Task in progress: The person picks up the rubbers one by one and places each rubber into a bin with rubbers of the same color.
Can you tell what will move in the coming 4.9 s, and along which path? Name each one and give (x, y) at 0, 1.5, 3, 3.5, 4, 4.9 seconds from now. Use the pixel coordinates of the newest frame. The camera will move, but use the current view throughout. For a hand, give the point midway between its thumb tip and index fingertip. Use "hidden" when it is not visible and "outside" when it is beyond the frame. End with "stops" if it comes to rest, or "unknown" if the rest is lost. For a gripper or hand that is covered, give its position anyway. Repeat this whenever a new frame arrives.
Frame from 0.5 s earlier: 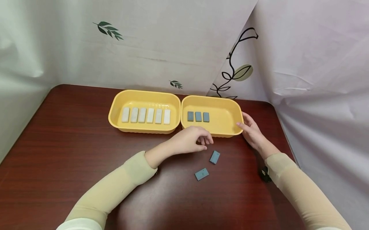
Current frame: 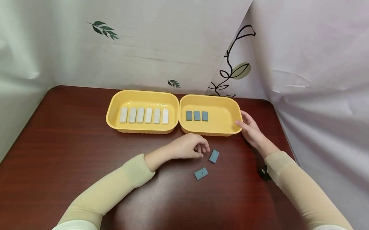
blue rectangular rubber: (201, 173) (202, 174) (199, 175) (201, 169) (209, 148) (216, 116)
left hand: (203, 155) (203, 176) (201, 178) (203, 171) (211, 146) (217, 112)

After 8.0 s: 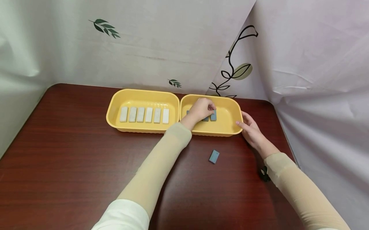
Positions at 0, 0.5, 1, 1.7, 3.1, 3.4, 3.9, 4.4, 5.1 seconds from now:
left hand: (213, 110) (213, 112) (213, 114) (213, 115) (220, 117) (222, 128) (224, 145) (220, 155) (216, 158)

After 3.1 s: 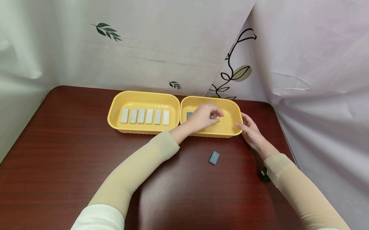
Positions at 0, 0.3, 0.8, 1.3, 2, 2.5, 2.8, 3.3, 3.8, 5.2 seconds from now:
blue rectangular rubber: (214, 158) (214, 158) (214, 158) (214, 158) (215, 158) (215, 157) (215, 157) (215, 157) (215, 158) (222, 137)
left hand: (220, 118) (222, 129) (224, 146) (220, 156) (216, 158) (215, 159) (215, 159) (215, 160) (215, 159) (224, 134)

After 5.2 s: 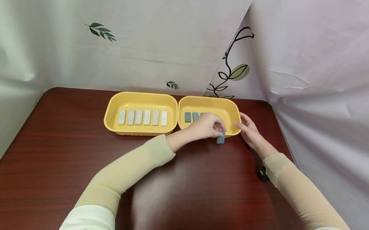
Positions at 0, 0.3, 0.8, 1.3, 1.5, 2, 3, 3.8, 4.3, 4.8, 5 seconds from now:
blue rectangular rubber: (221, 137) (221, 129) (221, 120) (220, 117) (220, 116) (219, 119) stops
left hand: (223, 135) (223, 126) (222, 115) (220, 113) (220, 111) (220, 114) (220, 113) (219, 114) stops

